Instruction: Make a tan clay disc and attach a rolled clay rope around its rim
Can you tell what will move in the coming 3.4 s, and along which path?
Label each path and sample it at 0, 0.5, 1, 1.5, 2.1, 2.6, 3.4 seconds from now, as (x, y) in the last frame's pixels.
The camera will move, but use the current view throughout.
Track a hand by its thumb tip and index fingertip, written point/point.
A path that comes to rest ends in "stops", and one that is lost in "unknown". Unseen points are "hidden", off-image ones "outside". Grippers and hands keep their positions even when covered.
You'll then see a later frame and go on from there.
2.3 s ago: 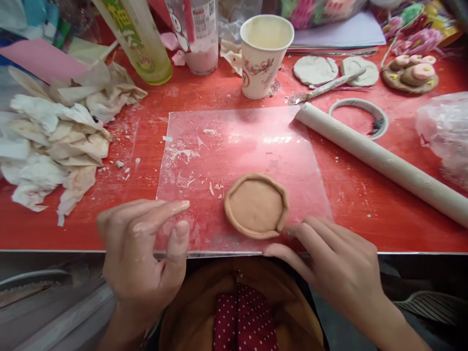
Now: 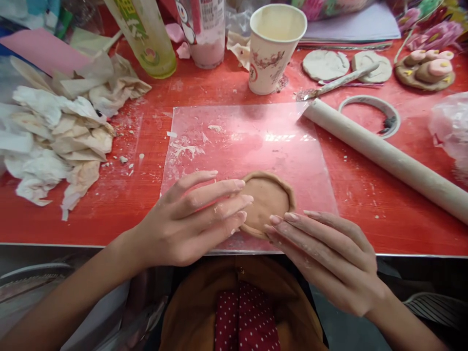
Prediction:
left hand: (231, 226)/(239, 223) (231, 228)/(245, 218) (241, 229)/(246, 175) (250, 239)/(253, 177) (262, 275)/(281, 236) (266, 274)/(286, 237) (256, 187)/(259, 164)
right hand: (297, 251)/(270, 242) (293, 249)/(270, 235) (284, 233)/(310, 193) (289, 230)/(297, 188) (291, 250)/(293, 221) (291, 251)/(292, 225) (290, 217)/(299, 165)

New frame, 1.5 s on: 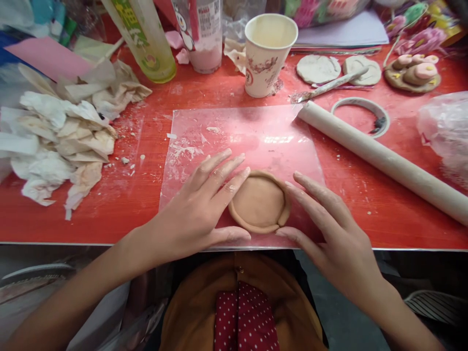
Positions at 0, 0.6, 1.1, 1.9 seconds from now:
left hand: (248, 235)/(250, 175) (260, 270)/(277, 232) (264, 269)/(282, 232) (253, 184)/(255, 163)
right hand: (285, 226)/(291, 184) (287, 246)/(288, 216) (287, 247)/(287, 220) (285, 213)/(293, 163)

